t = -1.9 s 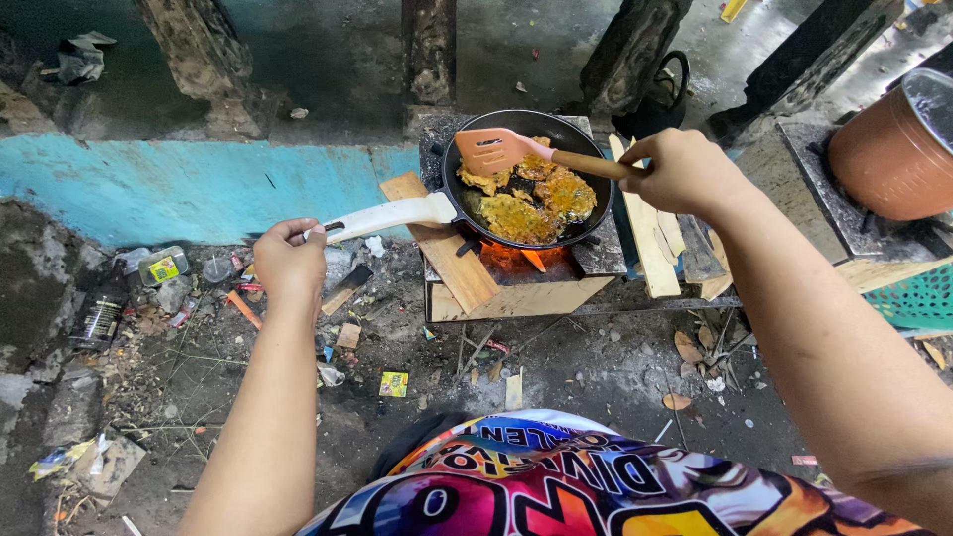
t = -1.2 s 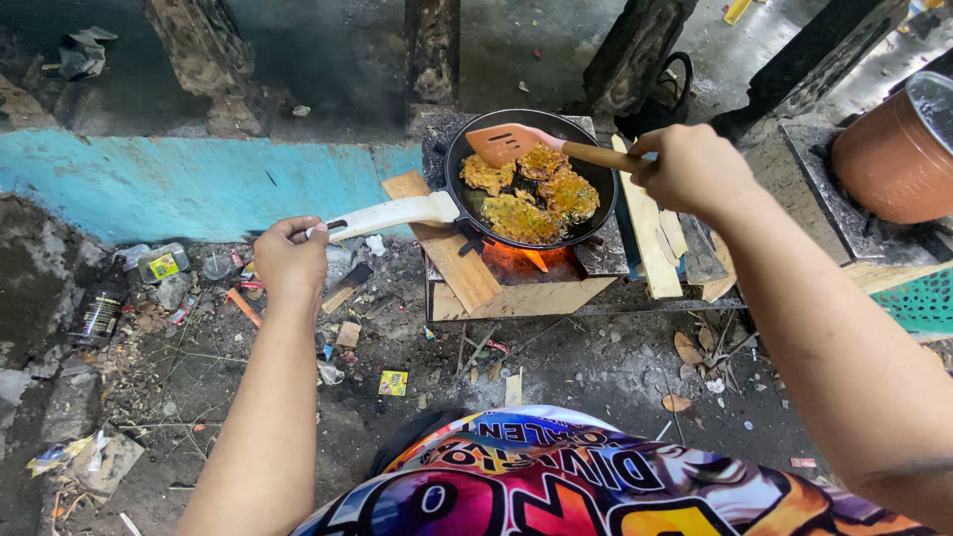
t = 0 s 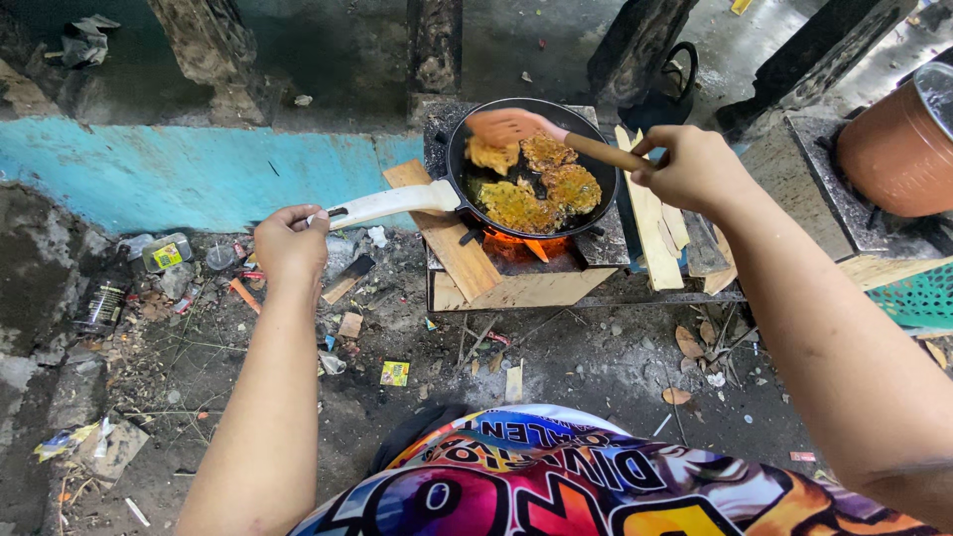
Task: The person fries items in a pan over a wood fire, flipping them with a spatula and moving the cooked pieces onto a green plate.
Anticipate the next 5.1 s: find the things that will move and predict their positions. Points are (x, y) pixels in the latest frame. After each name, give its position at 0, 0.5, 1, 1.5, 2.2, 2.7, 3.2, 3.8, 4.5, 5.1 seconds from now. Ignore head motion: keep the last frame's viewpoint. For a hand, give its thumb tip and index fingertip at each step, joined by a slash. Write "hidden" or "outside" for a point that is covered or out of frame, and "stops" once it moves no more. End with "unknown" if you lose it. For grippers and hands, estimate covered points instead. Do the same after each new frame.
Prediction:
pink slotted spatula with wooden handle: (557, 132) (565, 143) (557, 133) (554, 148) (559, 125) (551, 135) (533, 125) (566, 130) (564, 145) (585, 163)
left hand: (325, 213)/(318, 210) (294, 236)/(300, 228) (310, 229)/(296, 217) stops
right hand: (633, 177)/(638, 157) (658, 191)/(646, 179) (636, 183)/(640, 161) (620, 197)/(623, 185) (633, 179)/(626, 151) (619, 178)/(609, 157) (620, 155)/(605, 134) (642, 174)/(633, 151) (632, 186)/(625, 176) (684, 199)/(671, 176)

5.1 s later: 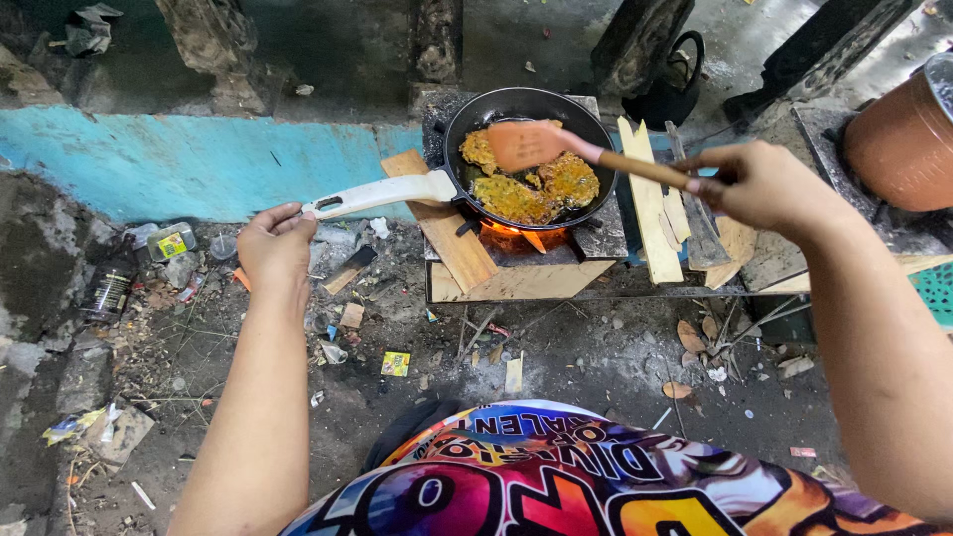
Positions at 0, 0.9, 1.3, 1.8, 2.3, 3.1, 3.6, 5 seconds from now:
pink slotted spatula with wooden handle: (590, 153) (577, 187) (589, 180) (585, 200) (607, 189) (607, 188) (617, 191) (551, 168)
right hand: (691, 191)/(678, 167) (668, 236)/(663, 210) (686, 225)/(680, 205) (673, 247)/(658, 228) (715, 226)/(701, 201) (710, 224)/(707, 196) (730, 225)/(720, 200) (645, 207)/(634, 189)

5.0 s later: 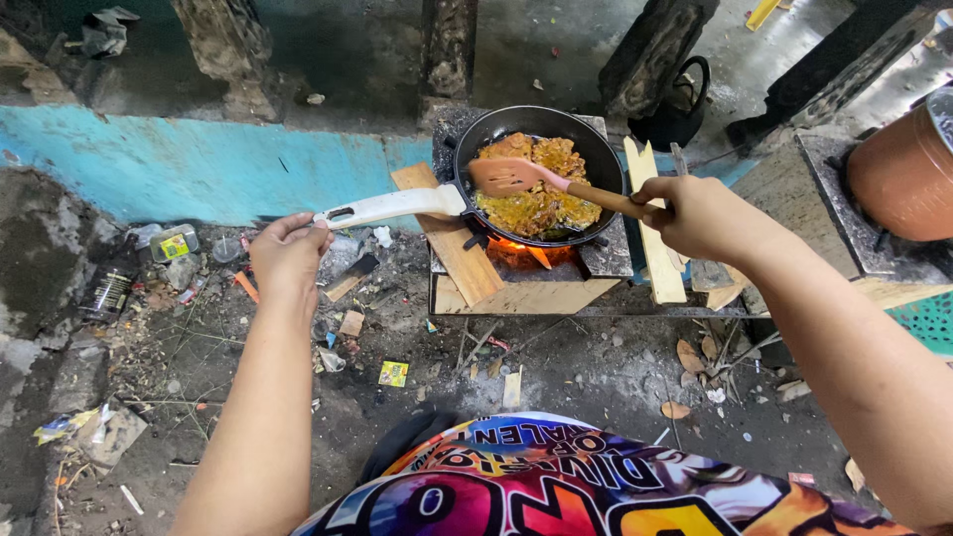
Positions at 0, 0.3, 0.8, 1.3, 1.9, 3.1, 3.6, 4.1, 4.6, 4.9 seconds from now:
pink slotted spatula with wooden handle: (560, 183) (563, 173) (610, 176) (604, 186) (616, 202) (633, 206) (609, 210) stops
right hand: (651, 224)/(640, 206) (662, 211)/(656, 189) (705, 206)/(696, 192) (697, 211)/(686, 208) (720, 238)/(712, 236) (737, 252)/(730, 237) (716, 250)/(699, 229) (708, 244)/(702, 219) (708, 250)/(701, 220) (720, 250)/(710, 219)

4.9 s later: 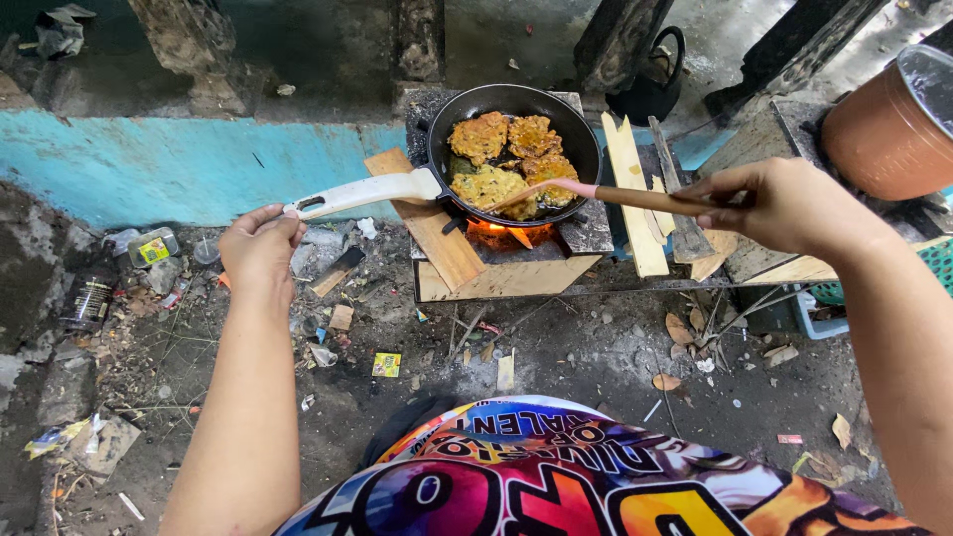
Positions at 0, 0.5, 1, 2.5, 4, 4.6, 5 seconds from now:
pink slotted spatula with wooden handle: (587, 191) (597, 186) (603, 188) (543, 175) (543, 162) (559, 164) (544, 170)
right hand: (698, 225)/(688, 194) (713, 213)/(707, 187) (729, 208)/(704, 192) (652, 210)/(641, 191) (629, 207)/(616, 195) (638, 205)/(635, 199) (635, 217)/(625, 204)

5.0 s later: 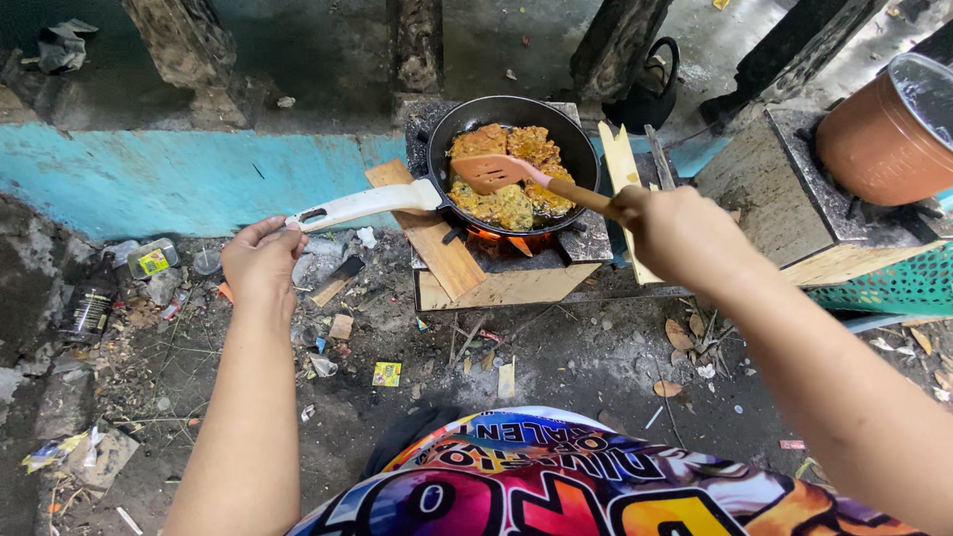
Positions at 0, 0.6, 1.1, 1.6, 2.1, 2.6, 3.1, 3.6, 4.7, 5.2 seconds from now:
pink slotted spatula with wooden handle: (542, 180) (546, 162) (618, 166) (606, 179) (625, 159) (624, 172) (622, 169) (623, 179) (594, 166) (619, 142)
right hand: (632, 225)/(621, 212) (639, 211)/(631, 193) (718, 207)/(705, 188) (696, 222)/(683, 209) (736, 206)/(708, 182) (725, 216)/(701, 198) (734, 201)/(723, 180) (736, 198)/(718, 180) (686, 202)/(669, 189) (723, 138)/(706, 131)

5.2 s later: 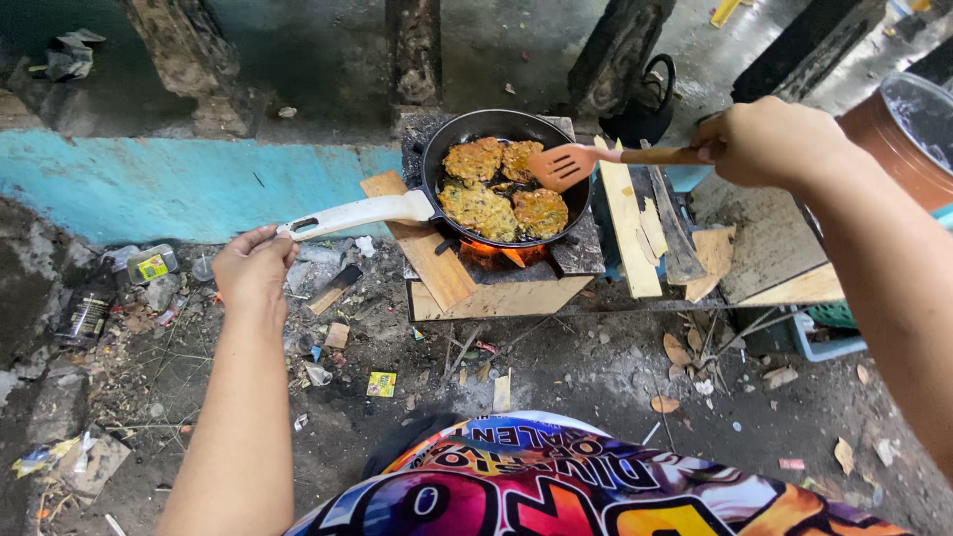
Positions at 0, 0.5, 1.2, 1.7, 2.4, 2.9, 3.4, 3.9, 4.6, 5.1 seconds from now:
pink slotted spatula with wooden handle: (614, 156) (616, 161) (560, 152) (579, 145) (569, 177) (590, 181) (623, 178) (609, 152) (597, 163) (602, 150)
large yellowish fritter: (479, 211) (460, 211) (459, 205) (493, 219) (471, 208) stops
round orange-brown fritter: (541, 213) (522, 219) (509, 221) (549, 205) (539, 210) (553, 209) (544, 208) (535, 207) stops
right hand: (716, 154)/(699, 147) (720, 139)/(716, 149) (666, 162)/(643, 136) (699, 128)/(673, 118) (685, 181)/(660, 166) (709, 181)/(688, 167) (745, 187)/(728, 178) (696, 199)/(687, 179) (674, 209)/(659, 192) (677, 197)/(669, 184)

